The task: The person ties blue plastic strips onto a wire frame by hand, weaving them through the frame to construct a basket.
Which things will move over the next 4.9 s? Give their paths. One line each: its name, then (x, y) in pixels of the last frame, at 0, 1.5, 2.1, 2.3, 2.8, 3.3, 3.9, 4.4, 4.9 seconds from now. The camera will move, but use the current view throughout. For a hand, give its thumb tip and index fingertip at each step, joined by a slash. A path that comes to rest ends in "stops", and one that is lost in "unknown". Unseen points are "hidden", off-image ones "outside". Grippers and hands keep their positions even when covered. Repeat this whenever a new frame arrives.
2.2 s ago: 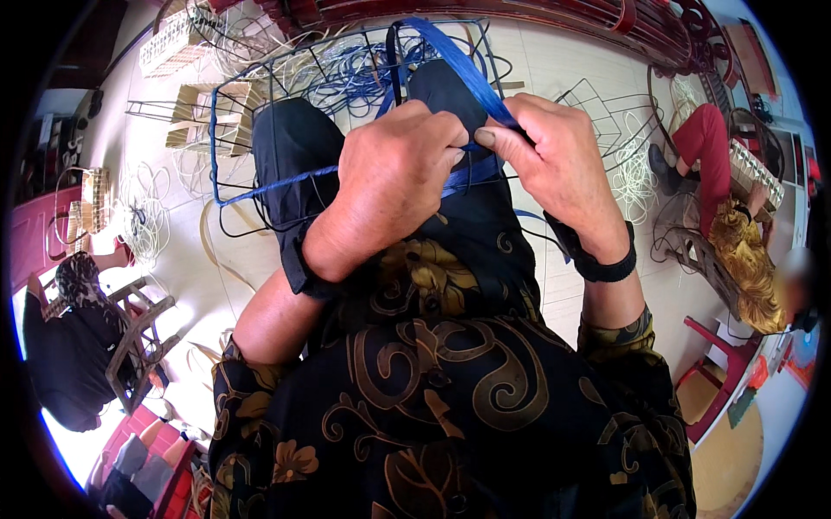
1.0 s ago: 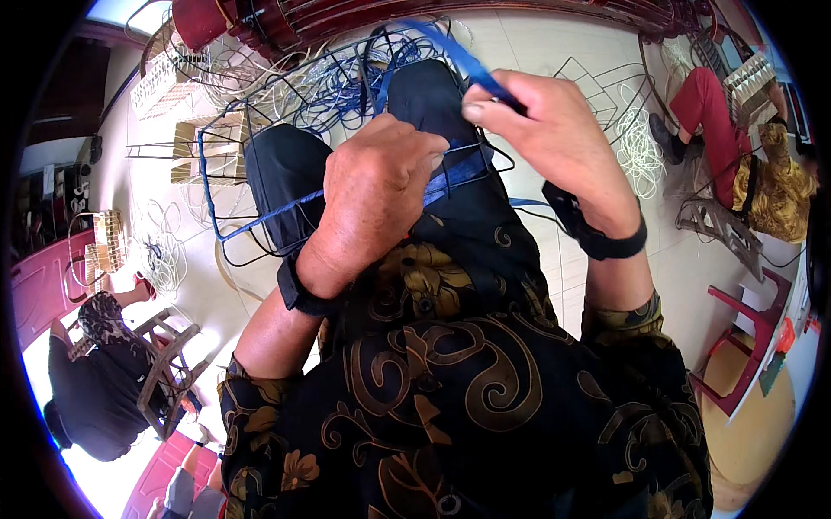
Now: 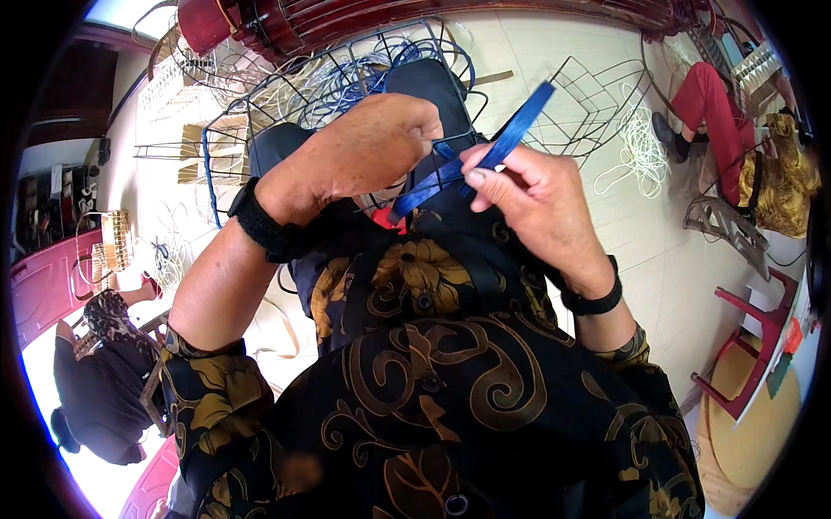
black wire basket frame with blue-wrapped rim: (331, 127) (315, 142) (325, 141) (327, 138) (326, 142) (321, 142) (325, 143) stops
blue plastic strip: (519, 125) (497, 98) (507, 90) (538, 94) (521, 90) stops
left hand: (419, 140)/(426, 143) (430, 157)/(436, 147) (428, 158)/(434, 143) (426, 157)/(433, 141) (431, 159)/(437, 139) (427, 160)/(431, 143) (438, 164)/(432, 146) (438, 152)/(425, 149) (438, 155)/(429, 147)
right hand: (474, 171)/(467, 168) (456, 165)/(464, 165) (462, 161)/(459, 155) (486, 157)/(482, 146) (467, 174)/(458, 160) (458, 155)/(455, 145) (456, 145)/(453, 133) stops

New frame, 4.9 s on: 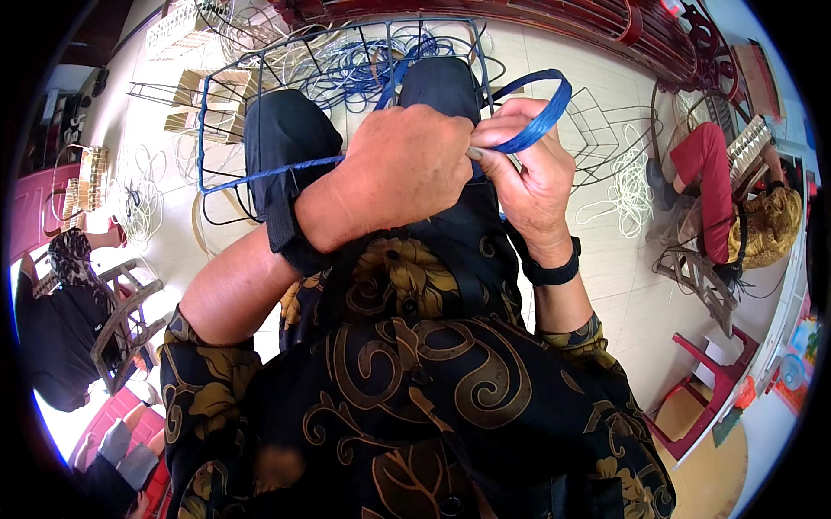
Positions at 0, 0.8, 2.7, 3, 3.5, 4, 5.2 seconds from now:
blue plastic strip: (553, 112) (554, 112) (551, 109) (550, 115) (553, 117) (558, 120) (511, 87)
left hand: (449, 156)/(441, 146) (442, 146)/(453, 149) (406, 181)/(420, 173) (442, 207)/(455, 161) (444, 219)/(454, 160) (441, 160)/(435, 134) (431, 158)/(454, 138)

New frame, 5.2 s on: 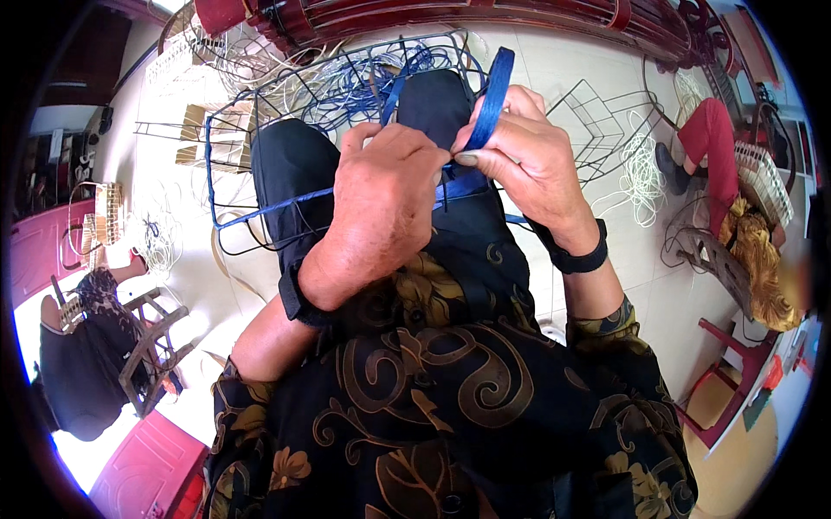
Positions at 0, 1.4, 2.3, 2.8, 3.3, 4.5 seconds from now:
blue plastic strip: (493, 99) (474, 90) (521, 173) (527, 171) (532, 174) (546, 212)
right hand: (467, 159)/(468, 149) (472, 150)/(474, 144) (490, 198)/(487, 195) (492, 180)/(488, 185) (500, 177)/(495, 185) (465, 260)/(470, 244)

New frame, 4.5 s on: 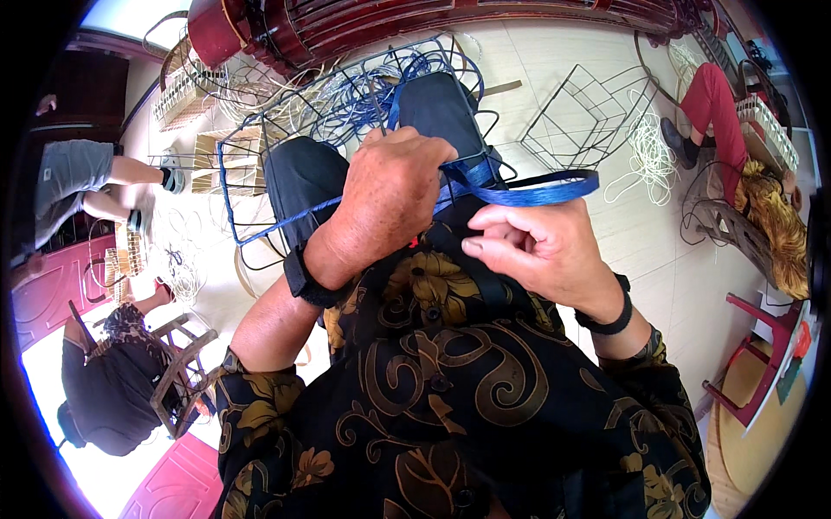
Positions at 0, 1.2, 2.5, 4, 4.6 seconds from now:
blue plastic strip: (545, 193) (465, 168) (462, 165) (455, 166) (452, 165)
left hand: (427, 173)/(448, 157) (425, 168)/(437, 148) (427, 170)/(420, 167) (431, 169)/(436, 156) (432, 167)/(430, 167)
right hand: (472, 248)/(475, 233) (466, 188)/(476, 195) (468, 186)/(469, 188) (469, 194)/(473, 185) (478, 169)/(462, 154)

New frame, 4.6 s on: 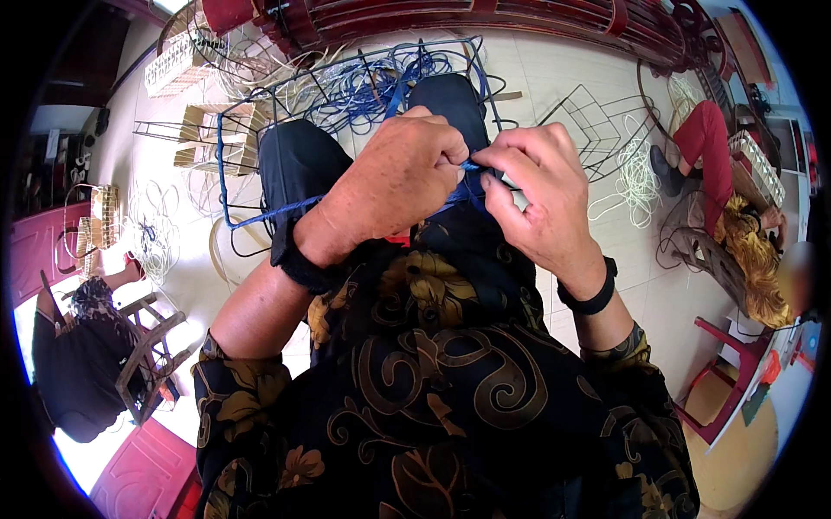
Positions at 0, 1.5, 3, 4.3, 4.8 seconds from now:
black wire basket frame with blue-wrapped rim: (351, 140) (364, 128) (361, 130) (368, 135) (370, 134)
blue plastic strip: (473, 171) (474, 168) (472, 175) (491, 181) (487, 182)
left hand: (452, 170)/(449, 169) (463, 163)/(461, 162) (465, 177)/(467, 162) (465, 169)/(468, 159) (462, 165)/(462, 159)
right hand: (497, 179)/(487, 162) (486, 190)/(492, 164) (483, 182)/(489, 175) (480, 223)/(506, 203) (482, 220)/(491, 214)

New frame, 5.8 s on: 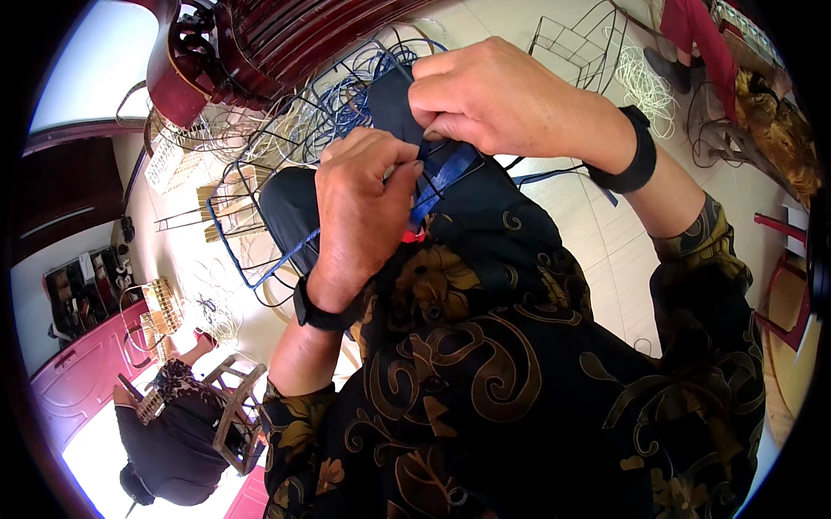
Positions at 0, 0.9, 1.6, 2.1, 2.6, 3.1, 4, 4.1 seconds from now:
blue plastic strip: (428, 145) (421, 97) (421, 107) (425, 112) (417, 109) (424, 113) (400, 103) (399, 105)
left hand: (412, 169)/(407, 161) (413, 163)/(406, 159) (407, 157)/(400, 165) (407, 154)/(403, 160) (401, 155)/(399, 151) (417, 163)/(406, 159) (407, 151)/(399, 151) (406, 150)/(398, 150)
right hand: (438, 126)/(440, 115) (418, 47)/(413, 45) (441, 182)/(428, 156) (444, 164)/(423, 151) (443, 164)/(426, 153) (444, 161)/(430, 150) (436, 178)/(416, 152) (435, 177)/(418, 153)

